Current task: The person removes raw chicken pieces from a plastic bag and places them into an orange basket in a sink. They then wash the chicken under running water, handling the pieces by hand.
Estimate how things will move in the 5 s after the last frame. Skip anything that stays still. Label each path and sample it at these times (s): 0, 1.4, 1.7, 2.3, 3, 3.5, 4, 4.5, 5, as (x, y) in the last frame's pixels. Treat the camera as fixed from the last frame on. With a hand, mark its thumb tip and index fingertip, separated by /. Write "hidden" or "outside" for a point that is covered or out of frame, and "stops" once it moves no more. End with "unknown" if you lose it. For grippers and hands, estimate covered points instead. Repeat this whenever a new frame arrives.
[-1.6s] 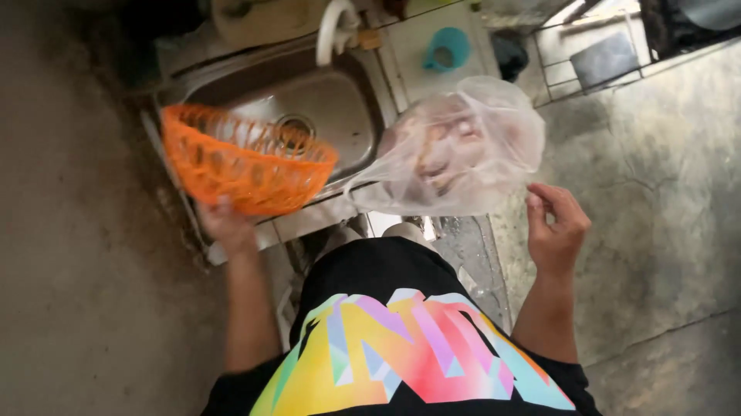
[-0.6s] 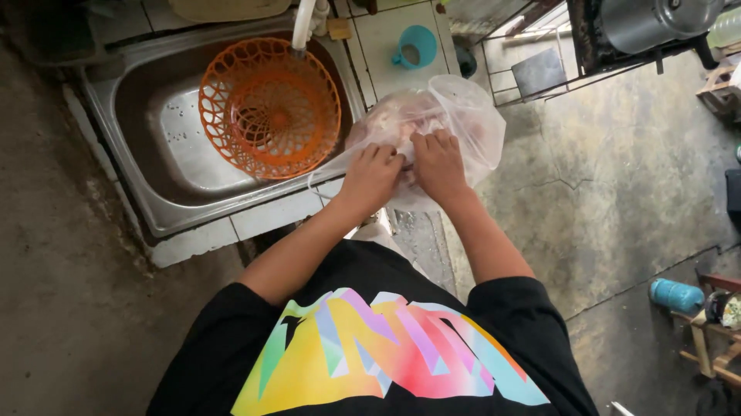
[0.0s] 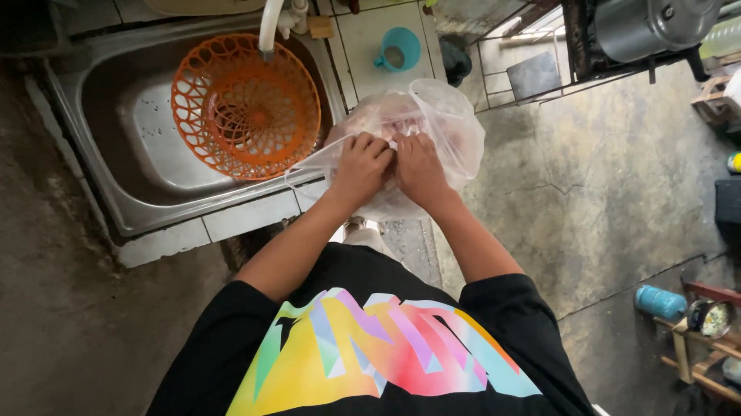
translucent plastic bag: (405, 148) (412, 161) (413, 159) (409, 158) (414, 155) (403, 151) (414, 152) (414, 155) (411, 157)
left hand: (391, 159)/(391, 155) (401, 133)/(406, 123) (403, 134)/(401, 130) (395, 138)/(394, 137) (391, 141)/(390, 139) (401, 175)/(400, 153) (399, 179)/(396, 170) (386, 172)/(382, 169) (390, 169)/(389, 167)
right hand: (398, 157)/(394, 138) (407, 128)/(406, 106) (412, 124)/(415, 99) (467, 119)/(475, 90) (401, 137)/(392, 107) (422, 135)/(415, 109) (433, 207)/(432, 203) (400, 187)/(396, 158) (404, 169)/(405, 169)

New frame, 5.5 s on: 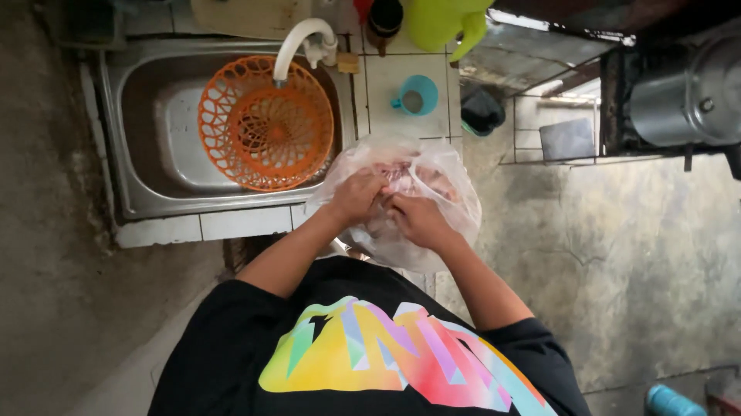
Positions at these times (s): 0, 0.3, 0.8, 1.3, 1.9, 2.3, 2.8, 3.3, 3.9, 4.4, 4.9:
translucent plastic bag: (401, 199) (401, 196) (403, 197) (415, 203) (411, 201) (402, 182) (396, 182) (403, 187) (403, 187) (403, 187) (399, 183)
raw chicken piece: hidden hidden hidden hidden hidden hidden hidden (359, 185) (349, 169) (282, 113) (263, 116)
left hand: (390, 190)/(386, 188) (387, 189)/(385, 188) (393, 213)/(384, 206) (358, 192)/(344, 183) (377, 224)/(370, 215) (345, 250)/(341, 249) (360, 222)/(360, 216) (325, 109)/(331, 113) (314, 76)/(324, 84) (288, 111)/(294, 109) (290, 137)/(290, 127)
right hand: (387, 214)/(387, 213) (381, 230)/(388, 216) (414, 214)/(420, 205) (492, 199)/(499, 204) (418, 160)/(423, 155) (433, 127)/(433, 122) (385, 182)/(380, 167) (374, 186)/(375, 166) (363, 205)/(382, 175) (279, 152)/(278, 147) (404, 198)/(401, 185)

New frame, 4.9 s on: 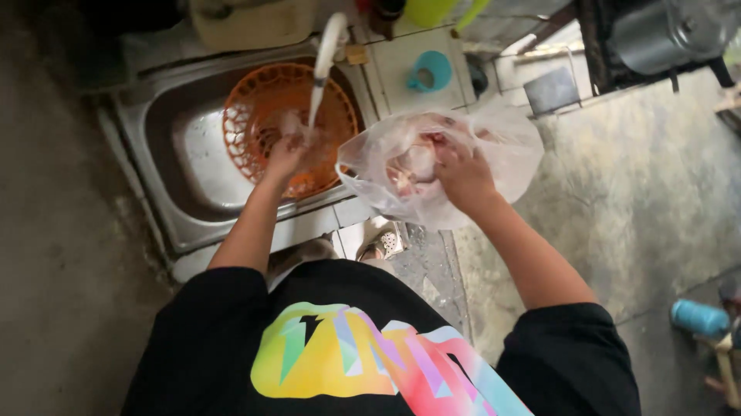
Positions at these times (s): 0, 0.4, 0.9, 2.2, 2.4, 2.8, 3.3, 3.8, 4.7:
raw chicken piece: (419, 159) (419, 159) (320, 127) (293, 125) (292, 129) hidden hidden hidden hidden
raw chicken piece: hidden hidden hidden (426, 143) (424, 143) (307, 120) (300, 121) (296, 124) hidden
raw chicken piece: hidden hidden hidden hidden hidden hidden (430, 171) (421, 170) (319, 151)
left hand: (313, 145)/(310, 136) (319, 165)/(316, 148) (343, 152)/(338, 141) (331, 136)/(324, 125) (352, 146)/(354, 134) (334, 129)/(316, 115) (321, 134)/(309, 122) (373, 148)/(369, 131) (312, 142)/(300, 129)
right hand: (442, 177)/(437, 165) (471, 174)/(452, 159) (384, 148)/(392, 129) (403, 161)/(429, 129) (415, 157)/(440, 130) (399, 164)/(395, 146) (401, 200)/(410, 184) (417, 180)/(426, 165) (416, 200)/(419, 171)

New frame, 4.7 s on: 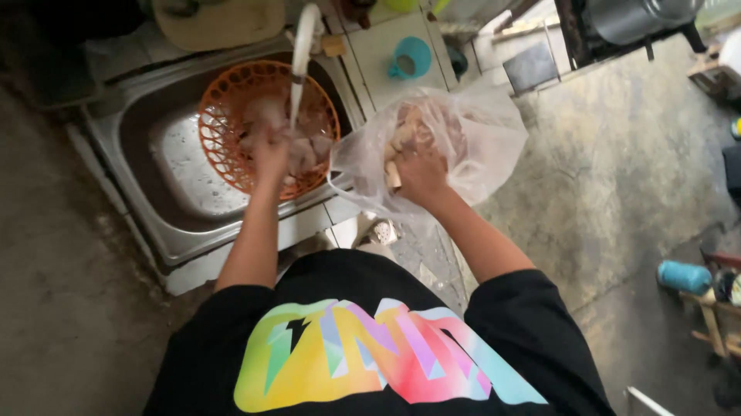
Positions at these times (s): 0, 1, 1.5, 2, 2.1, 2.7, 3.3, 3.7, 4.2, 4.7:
raw chicken piece: (401, 156) (292, 137) (293, 128) hidden hidden hidden hidden hidden hidden hidden
raw chicken drumstick: hidden (394, 136) (399, 108) (269, 111) (266, 111) (264, 110) hidden hidden hidden hidden
raw chicken piece: hidden hidden hidden hidden (394, 126) (359, 134) (293, 129) (273, 124) hidden hidden
raw chicken piece: hidden hidden hidden hidden hidden hidden (393, 137) (402, 148) (302, 139) (288, 135)
left hand: (286, 139)/(273, 127) (280, 106)/(274, 111) (356, 136)/(349, 102) (289, 131)/(274, 124) (294, 136)/(284, 129) (346, 148)/(343, 122) (313, 110)/(300, 99) (334, 146)/(323, 133) (296, 129)/(289, 118) (318, 165)/(302, 131)
right hand: (397, 189)/(397, 160) (395, 139)/(397, 118) (379, 147)/(399, 115) (391, 125)/(400, 120) (392, 132)/(402, 116) (375, 161)/(385, 143) (380, 161)/(381, 158) (402, 167)/(415, 147) (404, 161)/(399, 157) (393, 188)/(392, 177)

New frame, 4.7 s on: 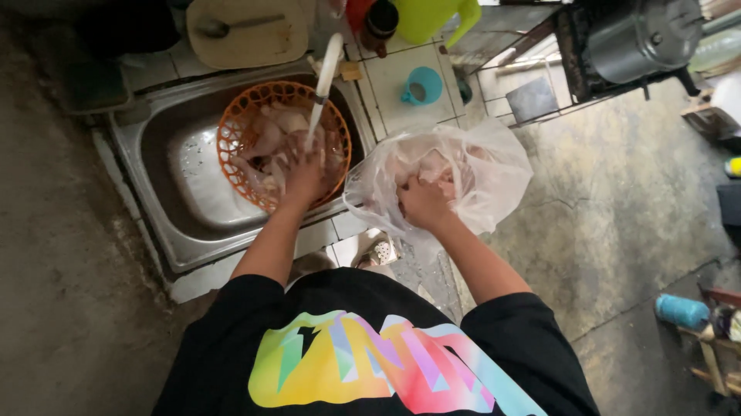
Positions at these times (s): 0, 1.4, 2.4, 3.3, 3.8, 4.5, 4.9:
translucent plastic bag: (440, 179) (440, 179) (438, 165) (437, 158) stops
raw chicken piece: (424, 176) (304, 131) hidden hidden hidden hidden hidden
raw chicken piece: hidden (432, 180) (292, 157) hidden hidden hidden hidden
left hand: (329, 181)/(317, 147) (320, 138)/(305, 113) (374, 130)/(371, 125) (342, 73)/(333, 71) (310, 93)/(310, 95) (319, 137)/(312, 134) (317, 142)/(319, 145)
right hand: (400, 206)/(399, 195) (428, 217)/(421, 200) (439, 161)/(438, 158) (309, 166)/(302, 164) (291, 124)/(283, 120) (397, 177)/(389, 140) (390, 164)/(392, 134)

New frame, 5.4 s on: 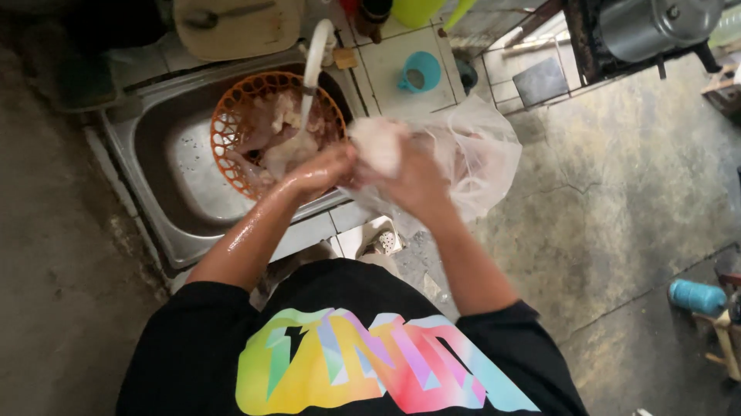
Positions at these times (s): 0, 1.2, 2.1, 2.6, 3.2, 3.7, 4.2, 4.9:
raw chicken piece: (376, 144) (310, 146) hidden hidden hidden hidden hidden hidden
raw chicken piece: hidden (414, 167) (355, 127) (308, 142) (288, 145) hidden hidden hidden
raw chicken piece: hidden hidden hidden hidden (389, 166) (326, 132) (318, 140) (294, 143)
left hand: (357, 155)/(360, 168) (324, 162)/(310, 130) (345, 140)/(340, 121) (313, 148)/(299, 115) (330, 168)/(316, 140) (332, 143)/(330, 137) (317, 126)/(280, 89) (283, 145)/(281, 143)
right hand: (370, 183)/(400, 147) (406, 189)/(408, 184) (387, 127)/(391, 125) (385, 175)/(382, 165) (388, 173)/(386, 148) (361, 133)/(360, 96) (384, 187)/(382, 175) (305, 166)/(299, 160)

